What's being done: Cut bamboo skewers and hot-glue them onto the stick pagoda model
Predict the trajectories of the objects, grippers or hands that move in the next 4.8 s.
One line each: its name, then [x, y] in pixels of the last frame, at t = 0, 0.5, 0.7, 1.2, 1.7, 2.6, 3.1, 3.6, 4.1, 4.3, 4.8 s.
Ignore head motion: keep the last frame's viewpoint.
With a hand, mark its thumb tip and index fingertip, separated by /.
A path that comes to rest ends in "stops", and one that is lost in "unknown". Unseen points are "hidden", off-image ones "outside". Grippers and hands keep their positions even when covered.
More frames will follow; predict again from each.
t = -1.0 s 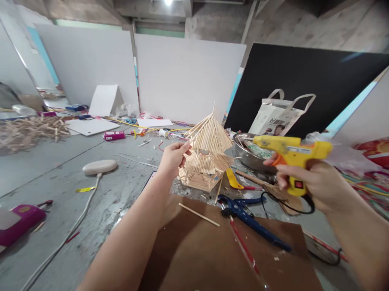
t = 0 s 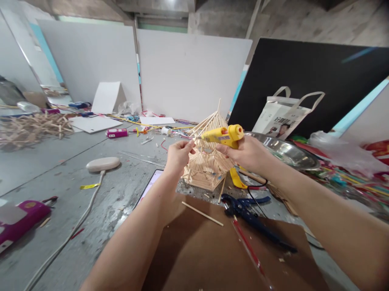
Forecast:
right hand: [217, 146]/[218, 147] [216, 146]/[220, 148] [219, 145]/[225, 152] [221, 146]/[219, 145] [217, 151]/[218, 149] [221, 149]/[224, 153] [221, 147]/[220, 146] [219, 153]/[218, 149] [219, 147]/[218, 143] [219, 151]/[218, 146] [220, 147]/[219, 145]

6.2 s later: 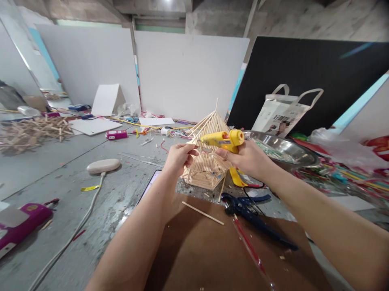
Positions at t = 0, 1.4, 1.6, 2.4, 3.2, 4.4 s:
yellow hot glue gun: [225, 140] [225, 145] [245, 156] [291, 183] [289, 191] [287, 189]
left hand: [195, 146]/[198, 149] [196, 144]/[198, 148] [194, 145]/[197, 148] [189, 142]/[186, 151] [209, 196]/[209, 199] [194, 153]/[193, 151]
right hand: [217, 150]/[216, 145] [217, 155]/[218, 156] unknown

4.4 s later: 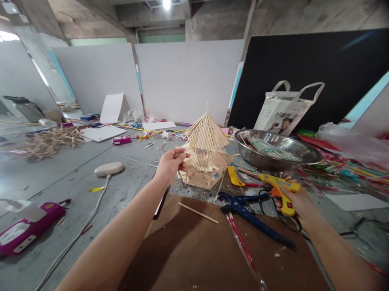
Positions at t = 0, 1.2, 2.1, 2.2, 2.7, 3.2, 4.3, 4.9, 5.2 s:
yellow hot glue gun: [281, 187] hidden [222, 140] [213, 137] [203, 136] stops
left hand: [186, 154]/[186, 152] [189, 144]/[189, 148] [180, 142]/[180, 148] [180, 142]/[180, 148] [179, 143]/[181, 147] [180, 142]/[182, 147] [185, 145]/[187, 150] stops

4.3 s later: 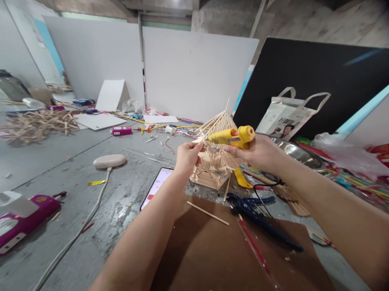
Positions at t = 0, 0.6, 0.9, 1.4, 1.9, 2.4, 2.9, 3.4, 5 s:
yellow hot glue gun: [233, 137] [232, 138] [234, 137] [234, 137] [233, 137] [234, 139] [234, 140] [250, 146] hidden
left hand: [203, 143]/[204, 148] [203, 142]/[205, 148] [204, 142]/[205, 147] [204, 142]/[205, 147] [205, 142]/[205, 148] [204, 142]/[205, 147] [202, 145]/[205, 146] [201, 143]/[205, 146] [194, 148]/[193, 146]
right hand: [225, 147]/[225, 143] [224, 149]/[224, 145] [225, 148]/[224, 143] [225, 147]/[224, 142] [224, 147]/[223, 143] [225, 149]/[223, 145] [225, 151]/[223, 146] [243, 157]/[245, 163] unknown

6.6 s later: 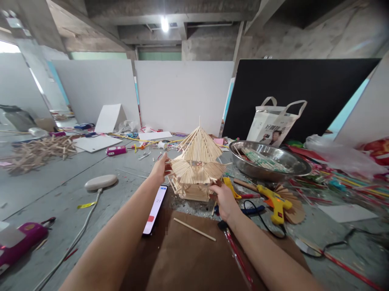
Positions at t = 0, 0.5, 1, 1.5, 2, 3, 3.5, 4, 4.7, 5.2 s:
bamboo stick pagoda model: [198, 163] [195, 166] [197, 167] [195, 166] [190, 164] [197, 167] stops
left hand: [166, 153]/[170, 161] [165, 166]/[170, 173] [164, 168]/[165, 170] [172, 169]/[171, 171] [168, 169]/[168, 170] [176, 172]/[176, 177] [173, 168]/[175, 179] [167, 166]/[163, 165] [165, 166]/[170, 168] [162, 166]/[168, 170]
right hand: [209, 186]/[209, 180] [212, 171]/[209, 170] [221, 182]/[221, 178] [214, 186]/[213, 182] [210, 192]/[204, 182] [216, 187]/[216, 181] [217, 187]/[216, 180] [216, 188]/[215, 183] [212, 190]/[210, 185] [218, 188]/[214, 188]

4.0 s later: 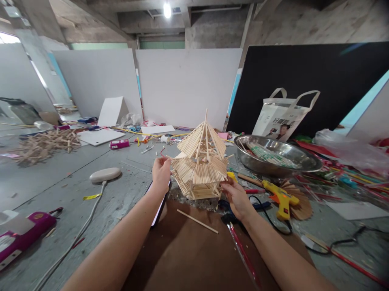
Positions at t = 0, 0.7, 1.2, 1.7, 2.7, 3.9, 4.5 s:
cut bamboo skewer: [198, 221] [198, 221] [198, 221] [198, 221] [223, 198] [202, 148] [203, 147]
left hand: [170, 160]/[166, 159] [168, 160]/[173, 162] [166, 159]/[171, 164] [158, 154]/[156, 149] [216, 206]/[215, 211] [202, 164]/[200, 168] [201, 163]/[200, 167]
right hand: [220, 183]/[219, 178] [216, 185]/[214, 180] [223, 182]/[218, 183] [232, 183]/[231, 187] [229, 196]/[228, 195] [216, 193]/[214, 194] [215, 194]/[212, 195]

